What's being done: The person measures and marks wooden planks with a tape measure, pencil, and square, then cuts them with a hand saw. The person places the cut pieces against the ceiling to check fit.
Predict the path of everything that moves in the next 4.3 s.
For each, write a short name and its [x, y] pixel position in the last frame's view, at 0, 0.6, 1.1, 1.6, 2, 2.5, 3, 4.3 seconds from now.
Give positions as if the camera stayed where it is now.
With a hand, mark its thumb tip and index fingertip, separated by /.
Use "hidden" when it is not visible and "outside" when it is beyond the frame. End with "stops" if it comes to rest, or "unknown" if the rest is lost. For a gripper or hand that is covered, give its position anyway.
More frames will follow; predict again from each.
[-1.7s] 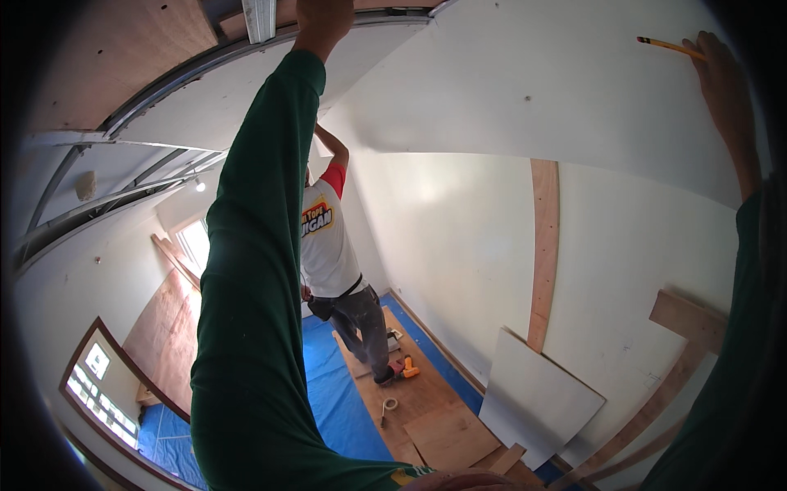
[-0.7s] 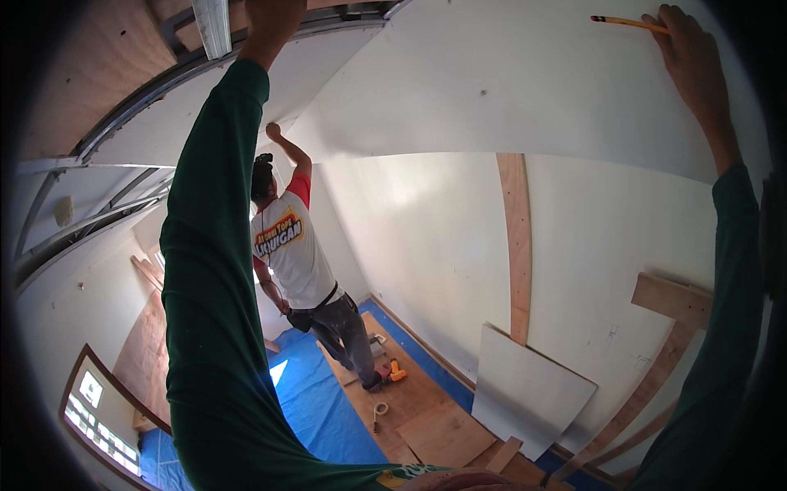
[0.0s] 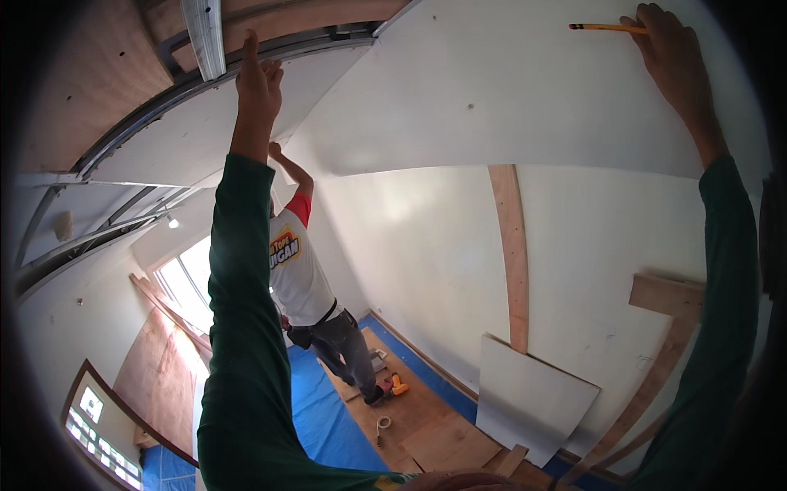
left hand: [255, 38]/[253, 38] [257, 19]/[253, 13] [261, 29]/[257, 22] [303, 36]/[299, 30] [387, 18]/[381, 18] [385, 6]/[376, 15] [383, 6]/[377, 8] [381, 6]/[373, 3]

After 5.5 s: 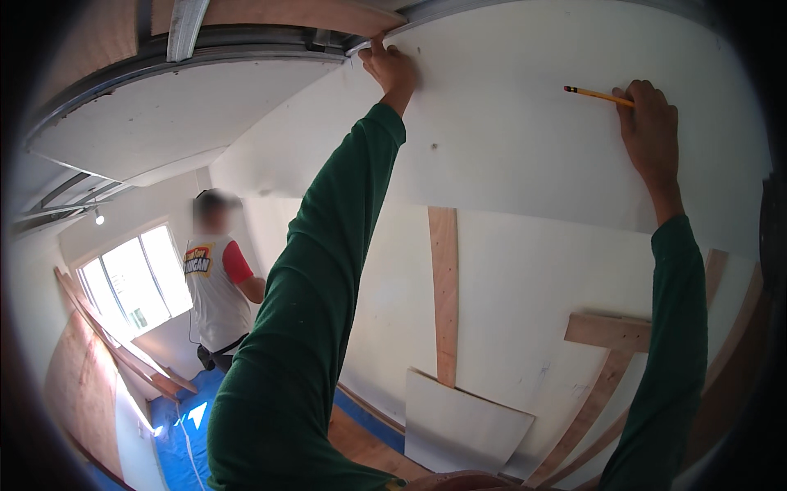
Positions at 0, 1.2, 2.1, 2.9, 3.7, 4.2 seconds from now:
yellow pencil: [599, 96] [603, 102] [613, 101] stops
left hand: [390, 51]/[380, 33] [401, 57]/[384, 36] [407, 56]/[390, 34] stops

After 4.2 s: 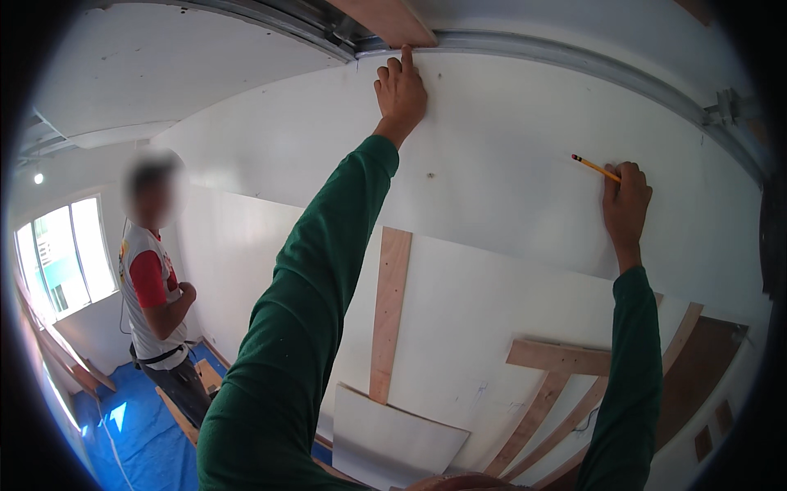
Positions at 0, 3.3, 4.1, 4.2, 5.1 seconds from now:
yellow pencil: [596, 168] hidden outside outside outside
left hand: [414, 73]/[405, 48] outside outside outside outside

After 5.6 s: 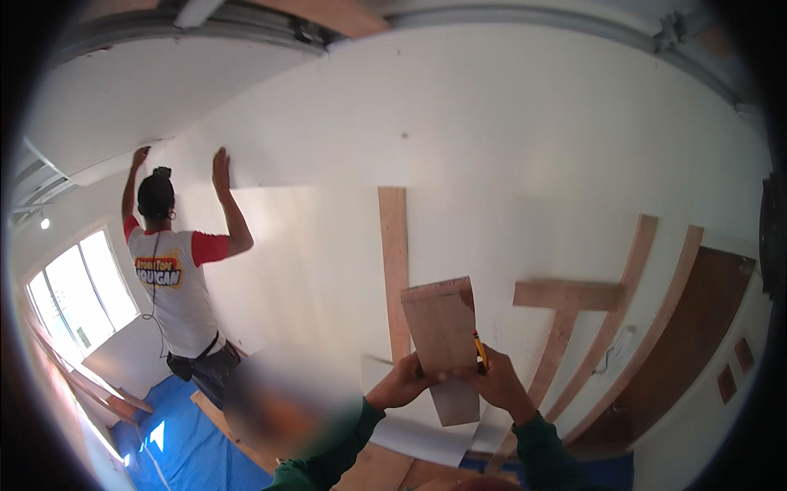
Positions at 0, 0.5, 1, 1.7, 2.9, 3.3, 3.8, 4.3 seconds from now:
yellow pencil: [481, 352] [533, 134] outside [671, 152] [699, 272] [703, 280] [717, 308] [704, 308]
short plywood plank: [445, 349] [498, 132] outside outside outside outside stops
left hand: [444, 376]/[445, 360] [462, 178]/[443, 136] [490, 11]/outside outside outside outside outside outside
right hand: [455, 369]/[463, 355] [513, 161]/[526, 161] [514, 6]/outside [646, 171]/[657, 162] [664, 276]/[670, 266] [669, 283]/[674, 270] [682, 308]/[689, 296] [668, 312]/[674, 298]

